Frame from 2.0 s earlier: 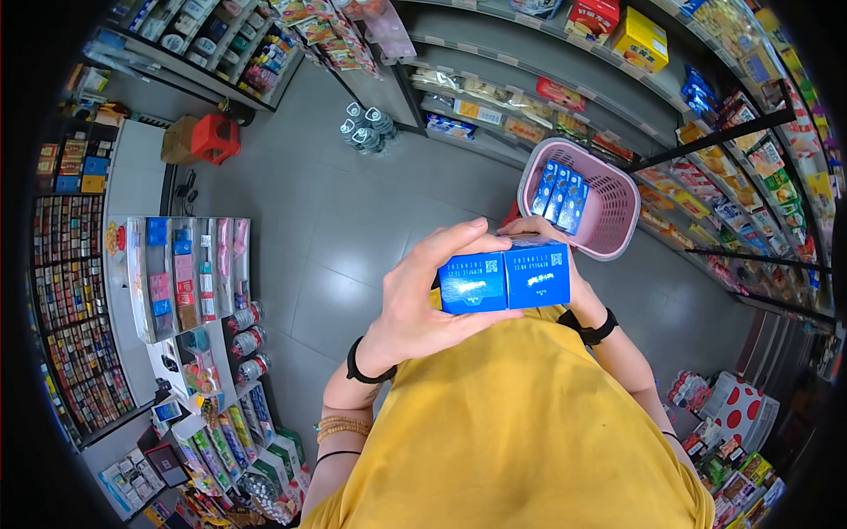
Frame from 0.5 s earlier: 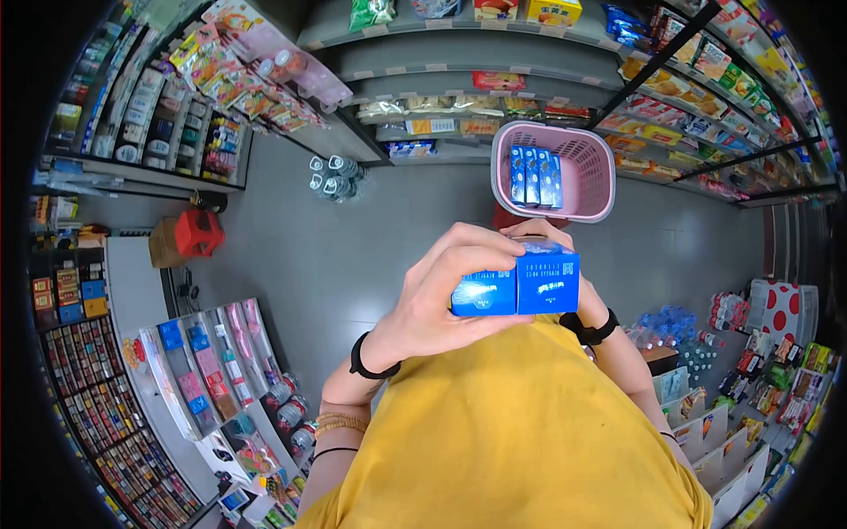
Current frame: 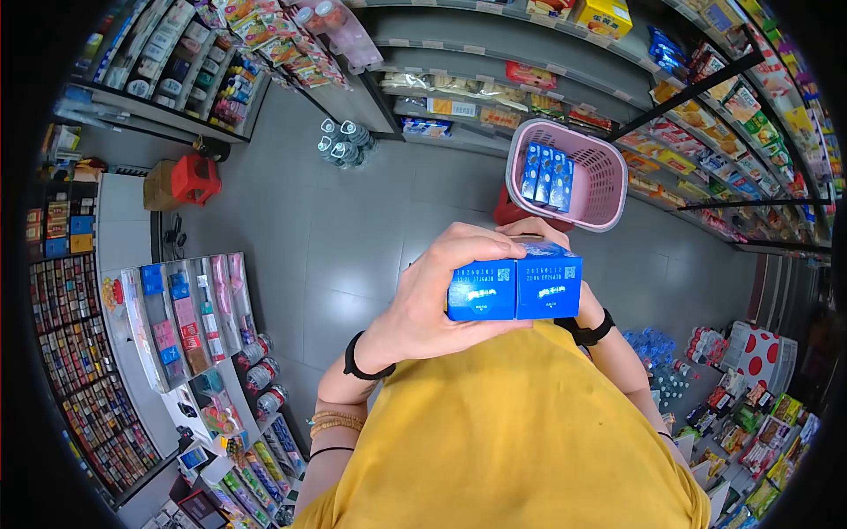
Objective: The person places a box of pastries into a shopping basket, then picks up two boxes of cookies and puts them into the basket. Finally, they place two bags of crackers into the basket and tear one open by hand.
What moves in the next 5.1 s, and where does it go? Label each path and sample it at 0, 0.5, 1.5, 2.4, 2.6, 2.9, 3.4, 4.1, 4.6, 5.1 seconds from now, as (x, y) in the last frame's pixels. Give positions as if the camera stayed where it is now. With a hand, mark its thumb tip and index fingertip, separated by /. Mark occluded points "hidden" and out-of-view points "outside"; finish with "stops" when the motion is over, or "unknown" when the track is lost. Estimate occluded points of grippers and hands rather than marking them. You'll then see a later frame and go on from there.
pair of blue Oreo boxes: (515, 287) (517, 293) (531, 289) (520, 280) (519, 280) (520, 277) (521, 283) (510, 285) (507, 253) (511, 242)
left hand: (522, 323)/(507, 250) (524, 328)/(511, 256) (541, 322)/(529, 253) (528, 312)/(509, 238) unknown

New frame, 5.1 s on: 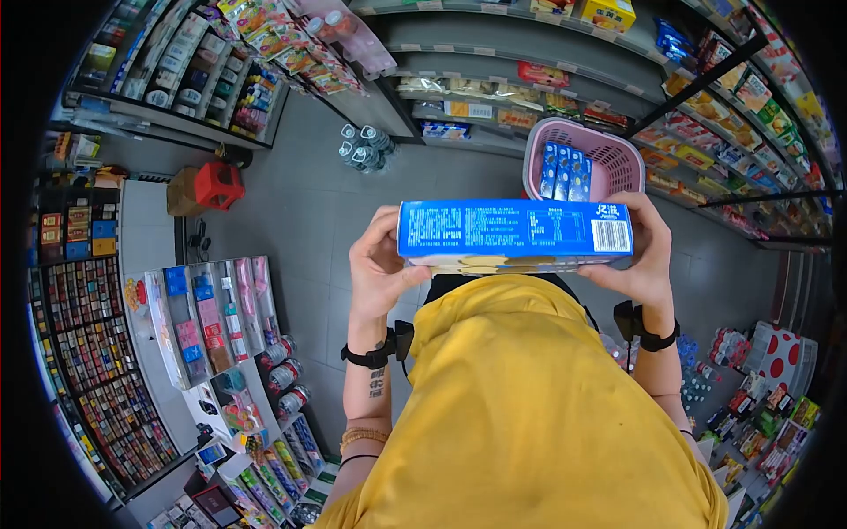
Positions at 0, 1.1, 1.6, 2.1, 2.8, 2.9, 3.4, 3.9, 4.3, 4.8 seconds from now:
pair of blue Oreo boxes: (513, 234) (519, 238) (504, 264) (513, 261) (542, 241) (547, 243) (559, 280) (625, 248) (621, 187) (605, 175)
left hand: (434, 273)/(417, 214) (437, 233)/(443, 216) (441, 220)/(464, 215) (463, 221)/(483, 219) (467, 234)/(470, 199) (478, 244)/(481, 202) (516, 277)/(527, 240) (580, 234)/(598, 190) (543, 220)/(527, 196) (486, 271)/(472, 263)
right hand: (587, 268)/(605, 202) (592, 249)/(601, 193) (566, 350)/(583, 214) (571, 344)/(593, 207) (614, 308)/(612, 220) (627, 285)/(606, 226) (611, 300)/(581, 288) (664, 282)/(603, 239) (628, 193)/(622, 186) (596, 184)/(619, 178)

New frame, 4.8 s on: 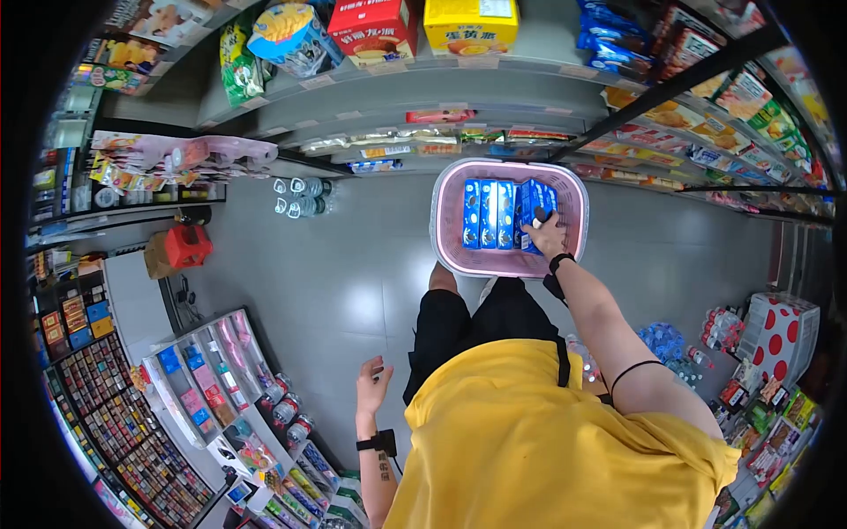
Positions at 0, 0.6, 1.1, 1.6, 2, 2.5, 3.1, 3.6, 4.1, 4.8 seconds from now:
pair of blue Oreo boxes: (537, 214) (528, 209) (520, 216) stops
red snack pack: (441, 116) (441, 116) (441, 116) (441, 116) (443, 113) (525, 235) (549, 206) (548, 207) (551, 212) (550, 216)
left hand: (391, 369)/(380, 358) (408, 375)/(403, 368) (412, 367)/(408, 362) (433, 366)/(428, 362) (441, 369)/(436, 366) (436, 387)/(436, 387) (408, 372)/(404, 370) (429, 396)/(426, 396) (396, 375)/(394, 375) (309, 247)/(312, 239)
right hand: (524, 230)/(557, 212) (514, 231)/(544, 210) (482, 180)/(490, 160) (457, 98)/(461, 100) (458, 103)/(469, 97) (541, 225)/(539, 225) (545, 220)/(566, 216) (536, 222)/(543, 223) (517, 234)/(521, 223) (459, 299)/(459, 293)

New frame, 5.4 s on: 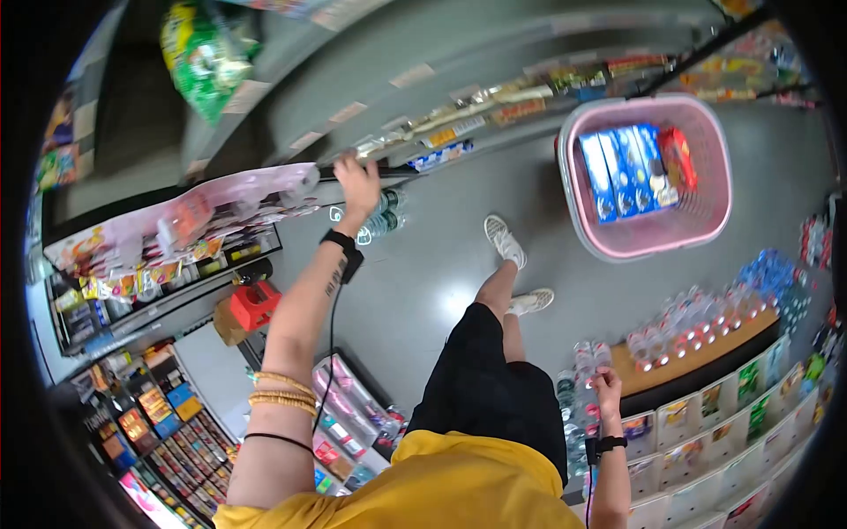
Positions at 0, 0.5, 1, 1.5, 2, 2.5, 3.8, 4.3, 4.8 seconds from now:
bag of soda crackers: (377, 143) (377, 143) (370, 130) (377, 127) (388, 139) (394, 194) (563, 357) (559, 325) (565, 335)
bag of soda crackers: (426, 120) (426, 120) (426, 120) (426, 120) (426, 120) (426, 120) (441, 109) (454, 110) (423, 169)
left hand: (371, 161)/(353, 150) (368, 140)/(336, 151) (371, 136)/(341, 153) (381, 135)/(362, 142) (369, 142)/(365, 144) (380, 227)/(383, 223) (434, 112)/(407, 119) (436, 108)/(433, 110) (415, 199)/(419, 196)
right hand: (597, 377)/(597, 371) (572, 404)/(571, 398) (576, 397)/(576, 391) (570, 389)/(570, 385) (570, 385)/(570, 379) (553, 339)/(553, 330) (565, 359)/(575, 358) (558, 333)/(570, 330) (568, 341)/(576, 336)

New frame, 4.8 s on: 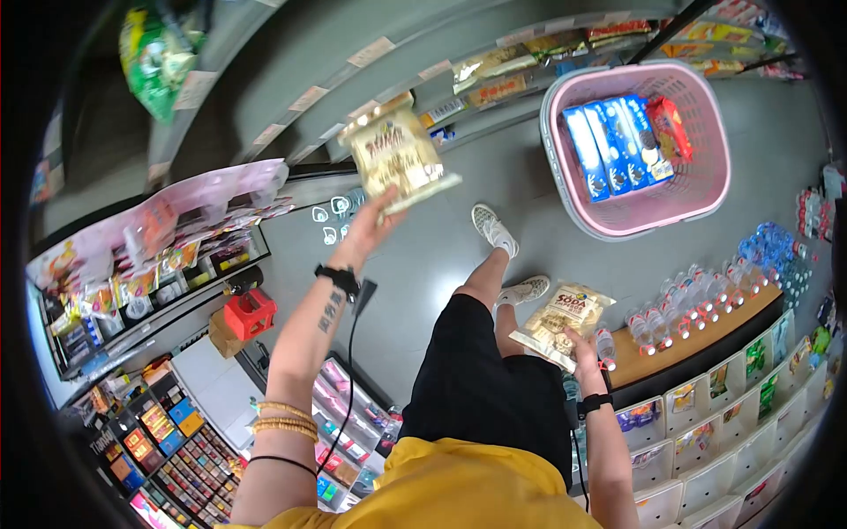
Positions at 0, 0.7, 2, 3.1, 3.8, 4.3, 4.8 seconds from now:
bag of soda crackers: (564, 324) (629, 499) (741, 487) hidden hidden hidden hidden
bag of soda crackers: (397, 156) (455, 491) hidden hidden hidden hidden hidden
left hand: (390, 189)/(396, 186) outside/(451, 478) outside/(760, 438) unknown
right hand: (567, 330)/(575, 325) outside/(654, 472) (751, 496)/(782, 401) unknown

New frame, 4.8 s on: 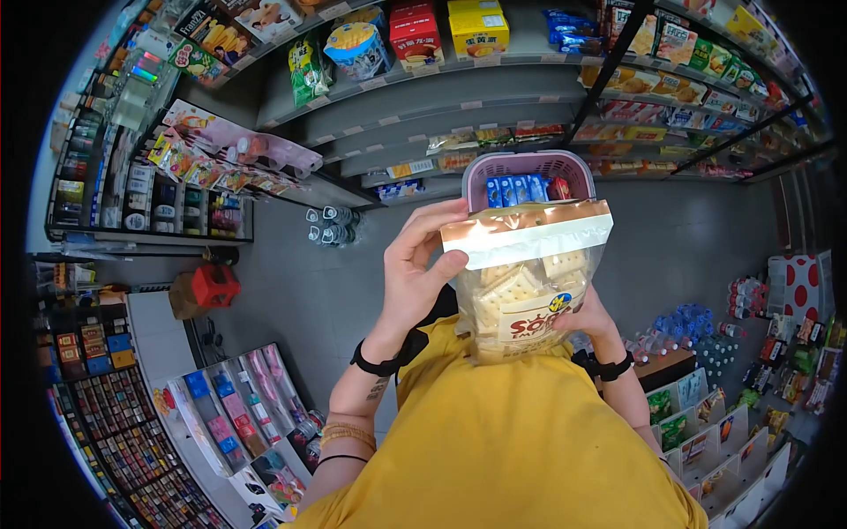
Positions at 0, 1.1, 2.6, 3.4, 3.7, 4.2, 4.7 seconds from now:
bag of soda crackers: (525, 282) (526, 280) (530, 296) (528, 294) (530, 293) (528, 293) (521, 299)
left hand: (465, 254)/(465, 215) (432, 258)/(446, 240) (433, 277)/(440, 270) (430, 277)/(436, 268) (434, 279)/(439, 268) (433, 282)/(436, 269) (427, 284)/(431, 271)

